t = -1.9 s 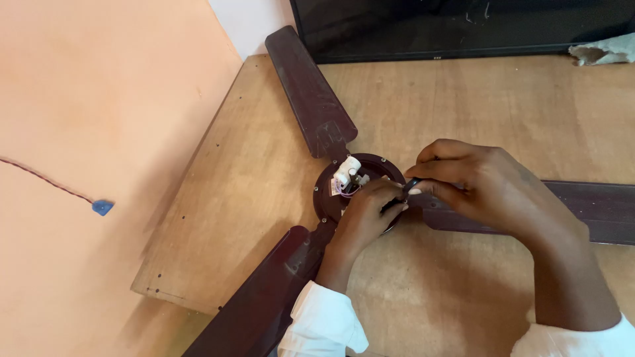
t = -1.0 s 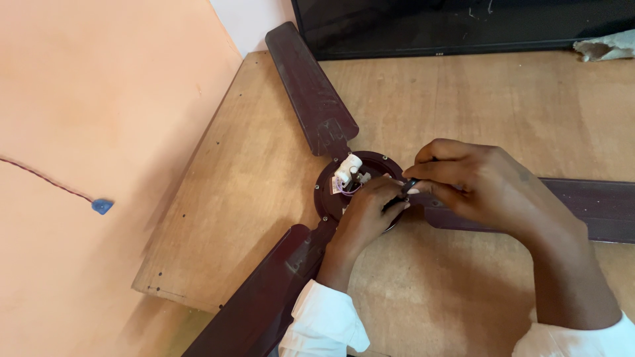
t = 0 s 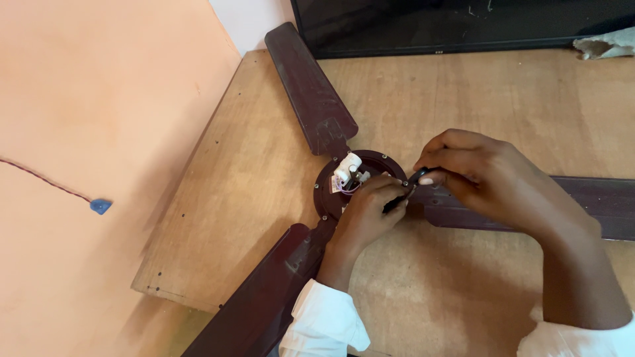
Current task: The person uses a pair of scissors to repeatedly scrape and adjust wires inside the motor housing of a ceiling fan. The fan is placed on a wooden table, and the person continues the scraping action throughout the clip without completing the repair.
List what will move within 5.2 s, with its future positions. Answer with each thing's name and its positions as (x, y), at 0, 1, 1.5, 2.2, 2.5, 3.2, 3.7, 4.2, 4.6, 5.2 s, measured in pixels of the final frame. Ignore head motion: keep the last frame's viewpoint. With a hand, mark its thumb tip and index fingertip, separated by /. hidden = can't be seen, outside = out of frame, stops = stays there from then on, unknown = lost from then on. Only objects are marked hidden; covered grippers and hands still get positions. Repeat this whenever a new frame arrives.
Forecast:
black-handled scissors: (414, 182) (463, 216) (463, 221) (461, 223) (460, 223) (458, 220) stops
left hand: (406, 202)/(408, 190) (393, 200)/(409, 191) (393, 199)/(410, 191) (406, 200)/(411, 191) stops
right hand: (440, 179)/(423, 163) (459, 205)/(453, 194) (464, 204)/(465, 202) (461, 208)/(465, 209) (456, 209)/(461, 209) (459, 207)/(459, 204) stops

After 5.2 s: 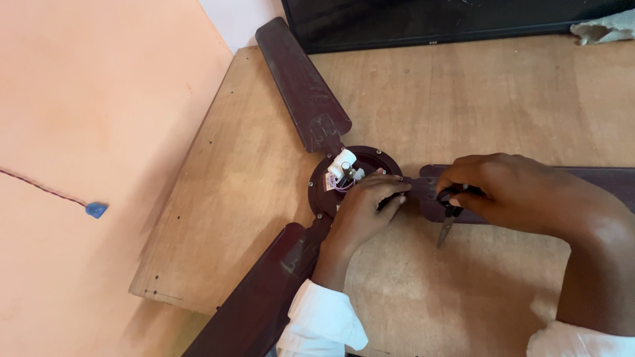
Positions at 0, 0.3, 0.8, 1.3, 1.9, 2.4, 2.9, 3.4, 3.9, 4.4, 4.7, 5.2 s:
black-handled scissors: (449, 216) (449, 217) (449, 217) (448, 216) (448, 216) (449, 216) (452, 219) (455, 233) (450, 278) stops
left hand: (403, 197)/(409, 186) (404, 199)/(405, 191) (392, 195)/(407, 187) (393, 201)/(408, 190) (409, 201)/(407, 192) (395, 193)/(407, 187) (402, 197)/(406, 191) (391, 195)/(406, 188) (388, 196)/(404, 186) (388, 200)/(395, 164) (384, 200)/(389, 154) (382, 199)/(389, 153)
right hand: (457, 203)/(452, 199) (451, 202)/(449, 196) (450, 203)/(448, 194) (457, 205)/(454, 200) (456, 205)/(453, 200) (455, 203)/(451, 197) (462, 205)/(463, 204) (468, 211)/(467, 217) (431, 209)/(418, 198) (411, 207)/(393, 191) (417, 209)/(398, 195) (407, 210)/(404, 200)

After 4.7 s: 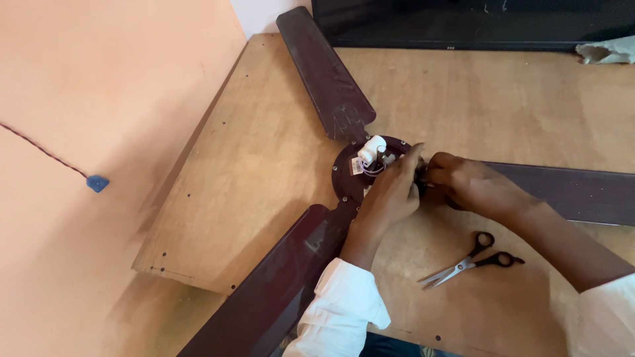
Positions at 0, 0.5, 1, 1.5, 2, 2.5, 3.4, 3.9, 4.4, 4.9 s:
right hand: (442, 195)/(424, 181) (431, 196)/(427, 188) (431, 193)/(434, 190) (424, 186)/(427, 179) (440, 188)/(428, 172) (441, 193)/(422, 175) (427, 184)/(422, 177) (429, 188)/(427, 179) (436, 191)/(423, 181) (435, 194)/(427, 184)

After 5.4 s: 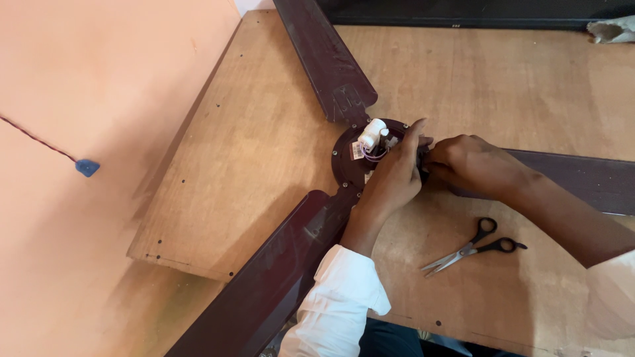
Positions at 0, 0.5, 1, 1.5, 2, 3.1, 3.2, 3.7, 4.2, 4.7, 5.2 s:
left hand: (409, 167)/(423, 118) (410, 168)/(423, 117) (410, 168)/(422, 117) (409, 168)/(423, 116) (410, 169)/(422, 117) (410, 167)/(422, 117) (409, 167)/(422, 117) (407, 169)/(421, 117) (409, 168)/(422, 118) (415, 175)/(423, 123) (412, 171)/(423, 133)
right hand: (432, 174)/(431, 169) (433, 170)/(427, 163) (438, 181)/(422, 170) (432, 173)/(429, 168) (430, 179)/(433, 169) (448, 179)/(425, 170) (446, 179)/(424, 167) (441, 184)/(420, 172) (434, 174)/(424, 166) (476, 147)/(482, 141) (477, 153)/(477, 146)

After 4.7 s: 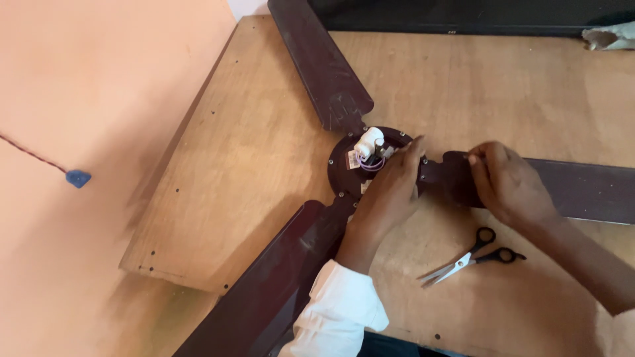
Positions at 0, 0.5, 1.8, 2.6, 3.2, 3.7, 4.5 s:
right hand: (473, 159)/(478, 153) (474, 164)/(474, 157) (464, 178)/(453, 166) (440, 184)/(427, 173) (434, 185)/(427, 179) (428, 178)/(423, 172) (421, 177)/(428, 173)

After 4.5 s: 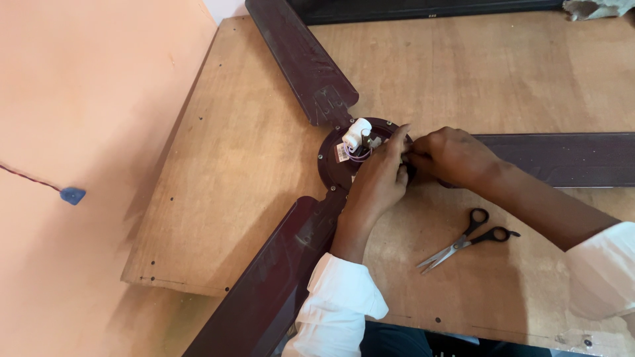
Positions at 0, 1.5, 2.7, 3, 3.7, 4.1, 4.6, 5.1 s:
black-handled scissors: (462, 242) (474, 234) (432, 128) (431, 130) (425, 133) (423, 136) (419, 140) (433, 132)
left hand: (399, 170)/(404, 122) (404, 159)/(414, 134) (404, 158)/(418, 142) (407, 159)/(419, 143) (401, 162)/(414, 148) (403, 162)/(417, 150) (402, 161)/(409, 157) (403, 163)/(415, 155)
right hand: (410, 163)/(418, 158) (493, 244)/(480, 225) (445, 114)/(430, 93) (443, 115)/(429, 94) (466, 132)/(414, 94) (468, 126)/(407, 93) (438, 145)/(395, 118) (441, 133)/(439, 107)

